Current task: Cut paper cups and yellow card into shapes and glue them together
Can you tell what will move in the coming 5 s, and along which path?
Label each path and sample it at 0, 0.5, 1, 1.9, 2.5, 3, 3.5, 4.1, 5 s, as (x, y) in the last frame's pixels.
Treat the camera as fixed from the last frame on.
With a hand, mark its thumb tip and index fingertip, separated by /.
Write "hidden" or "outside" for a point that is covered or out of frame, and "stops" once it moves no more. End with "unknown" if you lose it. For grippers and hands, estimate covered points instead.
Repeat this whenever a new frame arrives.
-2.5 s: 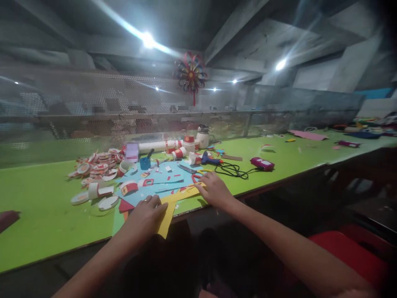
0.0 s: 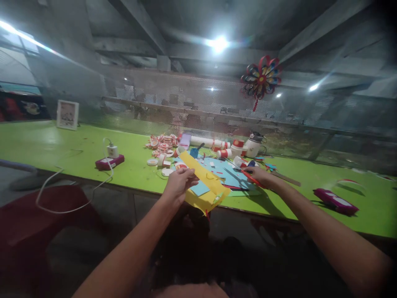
yellow card piece: (203, 176) (209, 168) (216, 178) (222, 183) (220, 184) (219, 184) (221, 183) (225, 183) (233, 157)
red and yellow scissors: (246, 173) (240, 235) (233, 223) (238, 226) (238, 226) (239, 229) (240, 228) (243, 227) (242, 178)
left hand: (197, 171)/(194, 172) (202, 163)/(198, 165) (209, 171)/(205, 174) (213, 176)/(210, 180) (214, 178)/(210, 182) (213, 178)/(209, 183) (215, 179)/(211, 183) (219, 179)/(217, 185) (229, 156)/(230, 159)
right hand: (242, 174)/(242, 173) (245, 255)/(235, 252) (230, 226)/(224, 225) (236, 231)/(229, 229) (235, 231)/(228, 233) (236, 235)/(229, 235) (236, 233)/(229, 233) (238, 233)/(233, 231) (236, 184)/(236, 190)

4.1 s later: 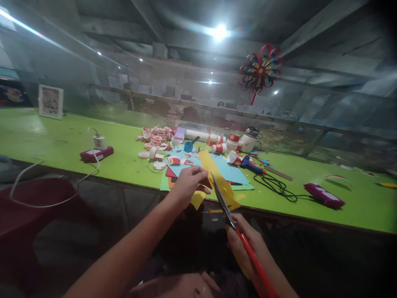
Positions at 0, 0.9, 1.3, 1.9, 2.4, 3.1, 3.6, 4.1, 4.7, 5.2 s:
yellow card piece: (217, 177) (226, 150) (224, 142) (220, 143) (218, 144) (222, 146) (223, 150) (213, 146) (218, 167) (213, 186)
red and yellow scissors: (232, 223) (235, 177) (231, 165) (230, 170) (229, 172) (230, 169) (229, 165) (230, 151) (243, 171) (242, 190)
left hand: (211, 173)/(209, 178) (222, 149)/(223, 152) (221, 141)/(223, 144) (216, 139)/(216, 143) (216, 140)/(215, 144) (219, 143)/(219, 147) (220, 147)/(219, 150) (211, 140)/(208, 144) (209, 177)/(223, 175) (203, 197)/(220, 189)
right hand: (228, 227)/(223, 225) (228, 178)/(228, 184) (227, 164)/(224, 169) (226, 170)/(224, 176) (224, 171)/(223, 175) (224, 168)/(222, 174) (224, 163)/(223, 170) (229, 147)/(229, 156) (227, 173)/(231, 166) (228, 194)/(228, 183)

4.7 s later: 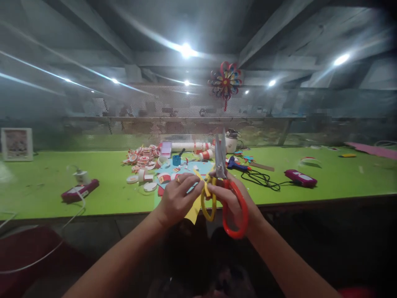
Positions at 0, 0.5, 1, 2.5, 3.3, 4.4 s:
yellow card piece: (202, 180) (200, 200) (188, 218) (180, 196) (183, 201) (184, 203)
red and yellow scissors: (222, 180) (224, 198) (211, 216) (214, 257) (217, 252) (217, 254)
left hand: (196, 191)/(208, 186) (194, 212)/(205, 202) (192, 223)/(196, 233) (190, 204)/(192, 207) (194, 206)/(195, 212) (196, 209)/(196, 214)
right hand: (209, 185)/(212, 177) (212, 206)/(212, 194) (198, 234)/(197, 207) (209, 273)/(198, 247) (213, 260)/(203, 251) (211, 260)/(203, 254)

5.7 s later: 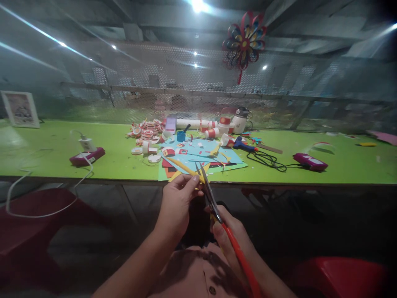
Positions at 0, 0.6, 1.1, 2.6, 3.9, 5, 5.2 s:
left hand: (201, 177)/(201, 182) (201, 177)/(201, 183) (200, 177)/(198, 182) (200, 178)/(198, 185) (200, 176)/(200, 183) (199, 178)/(196, 189) (198, 176)/(195, 189)
right hand: (212, 221)/(205, 215) (212, 221)/(206, 216) (210, 223)/(206, 217) (212, 222)/(205, 218) (216, 222)/(206, 223) stops

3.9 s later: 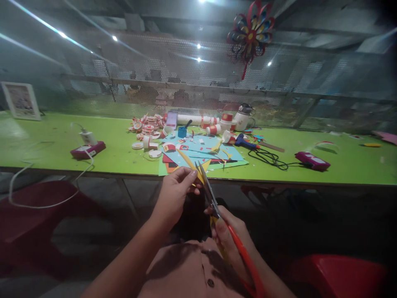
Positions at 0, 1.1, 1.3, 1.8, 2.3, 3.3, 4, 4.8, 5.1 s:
yellow card piece: (192, 166) (194, 167) (196, 170) (195, 171) (196, 174) (195, 176) (195, 176) (195, 180) (195, 181)
left hand: (201, 171)/(200, 179) (199, 173)/(196, 185) (199, 172)/(196, 184) (200, 179)/(197, 186) (201, 183)/(197, 189) (200, 176)/(194, 183) (199, 175)/(195, 184) (197, 179)/(195, 186) (197, 179)/(195, 186)
right hand: (215, 217)/(205, 218) (214, 218)/(204, 217) (213, 219)/(204, 218) (210, 219)/(204, 218) (210, 221)/(204, 218) (208, 222)/(205, 220) (212, 221)/(205, 220) (209, 221)/(203, 221) (209, 221)/(203, 222)

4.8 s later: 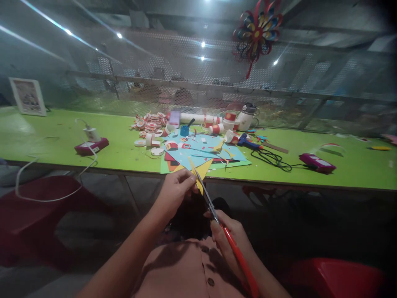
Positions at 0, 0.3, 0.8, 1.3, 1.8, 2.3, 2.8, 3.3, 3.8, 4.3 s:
yellow card piece: (197, 179) (197, 180) (196, 181) (196, 180) (199, 182) (200, 187) (200, 192) (202, 193) (201, 195) (198, 198)
left hand: (199, 177)/(197, 185) (199, 177)/(197, 185) (193, 171)/(190, 179) (195, 172)/(192, 179) (198, 173)/(193, 180) (198, 176)/(194, 183) (198, 180)/(193, 188) stops

